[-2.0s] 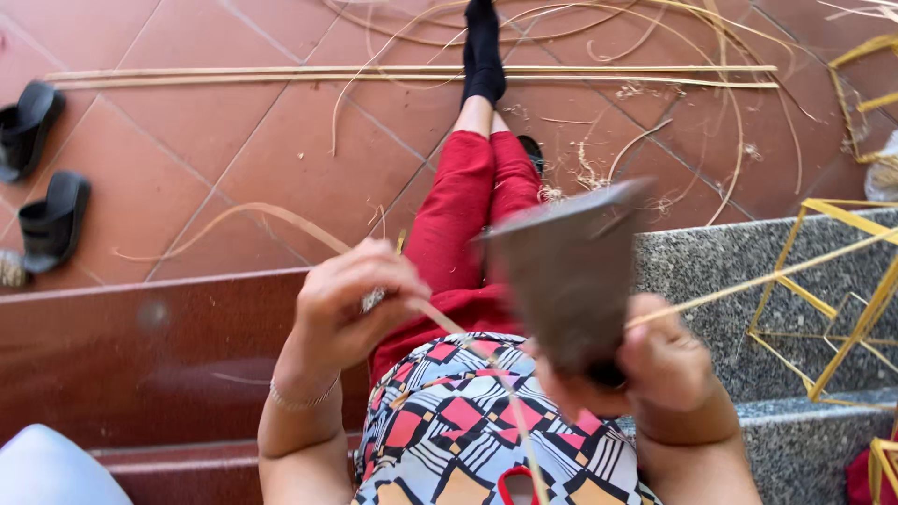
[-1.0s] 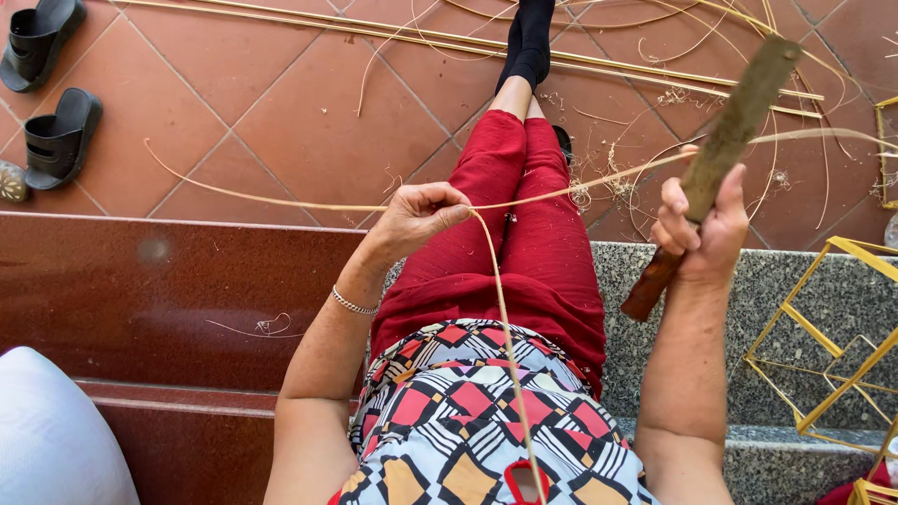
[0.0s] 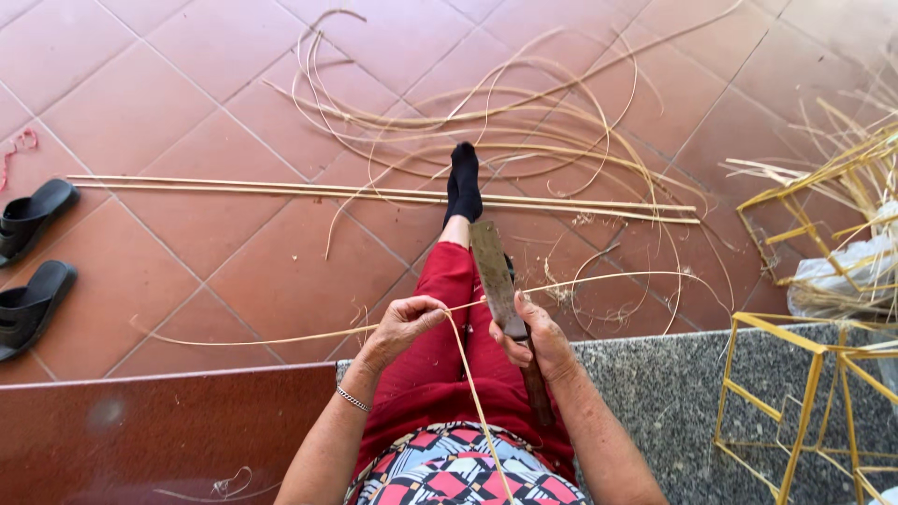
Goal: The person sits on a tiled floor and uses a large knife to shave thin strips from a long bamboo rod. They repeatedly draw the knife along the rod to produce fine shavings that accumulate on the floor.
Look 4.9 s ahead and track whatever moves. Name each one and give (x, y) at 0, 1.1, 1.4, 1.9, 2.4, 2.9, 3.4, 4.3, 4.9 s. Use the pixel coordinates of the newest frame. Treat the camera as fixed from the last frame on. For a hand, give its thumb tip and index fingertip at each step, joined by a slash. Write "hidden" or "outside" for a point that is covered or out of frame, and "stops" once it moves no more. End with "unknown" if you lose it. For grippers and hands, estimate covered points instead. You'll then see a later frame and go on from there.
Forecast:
large knife with wooden handle: (505, 309) (548, 294) (550, 280) (509, 284) (477, 335) (518, 375) (574, 428) (575, 276) (542, 312)
thin bamboo strip: (452, 309) (418, 312) (427, 293) (474, 287) (479, 363) outside (439, 424) (469, 347) (465, 334)
left hand: (442, 314)/(447, 313) (420, 306)/(421, 308) (416, 292)/(419, 296) (458, 294)/(465, 291) (445, 361)/(442, 359) outside (427, 403)/(420, 387) (458, 351)/(457, 347) (456, 338)/(452, 334)
right hand: (523, 286)/(492, 304) (548, 253)/(517, 266) (558, 246)/(518, 253) (528, 269)/(485, 282) (522, 348)/(470, 363) outside (610, 452)/(526, 441) (598, 269)/(554, 265) (562, 315)/(495, 306)

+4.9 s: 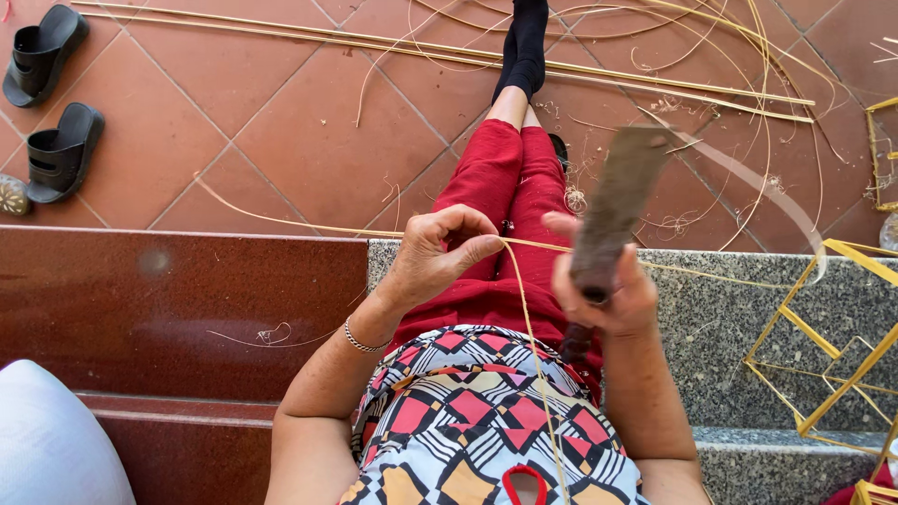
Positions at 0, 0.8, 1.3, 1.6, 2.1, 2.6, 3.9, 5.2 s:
large knife with wooden handle: (610, 231) (570, 204) (570, 191) (578, 182) (585, 177) (609, 188) (591, 193) (495, 264)
thin bamboo strip: (508, 241) (526, 219) (516, 211) (523, 199) (519, 193) (513, 196) (556, 173) (517, 305)
left hand: (497, 245)/(492, 238) (484, 219)/(485, 214) (501, 214)/(504, 212) (507, 203)/(511, 201) (510, 201)/(517, 204) (501, 198)/(503, 200) (501, 182)/(506, 179) (468, 278)/(471, 266)
right hand: (637, 240)/(552, 214) (601, 203)/(539, 209) (596, 167)/(547, 177) (600, 149)/(552, 160) (602, 142)/(559, 153) (622, 136)/(574, 148) (622, 177)/(563, 186) (557, 296)/(501, 290)

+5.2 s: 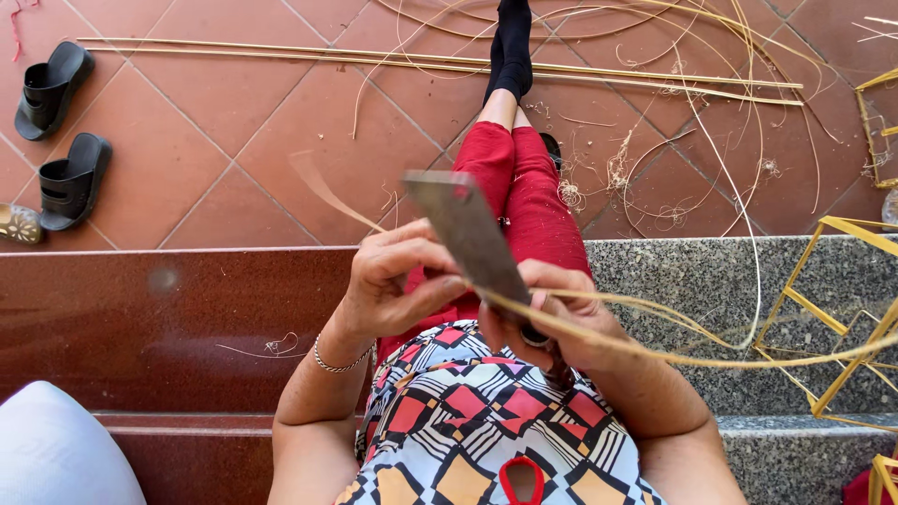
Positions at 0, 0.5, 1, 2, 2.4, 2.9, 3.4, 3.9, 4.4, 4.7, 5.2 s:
large knife with wooden handle: (484, 264) (517, 247) (583, 397) (625, 255) (550, 222) (524, 207) (550, 200) (551, 198) (600, 196) (613, 197) (595, 198)
thin bamboo strip: (508, 303) (510, 268) (698, 371) (535, 339) (517, 294) (506, 267) (497, 251) (509, 265) (440, 247) (412, 225) (484, 184)
left hand: (460, 280)/(461, 267) (471, 261)/(469, 260) (409, 450)/(422, 419) (490, 322)/(481, 306) (501, 294)/(497, 286) (492, 271)/(490, 265) (489, 260)/(491, 231) (504, 282)/(511, 265) (271, 286)/(283, 289) (134, 261)/(147, 249) (279, 202)/(282, 202)
right hand: (545, 292)/(493, 290) (557, 282)/(487, 262) (458, 485)/(406, 468) (642, 310)/(567, 318) (584, 230)/(524, 229) (543, 190)/(507, 200) (566, 173)/(532, 179) (563, 172)/(537, 180) (618, 172)/(594, 173) (634, 178)/(608, 179) (614, 176)/(579, 171)

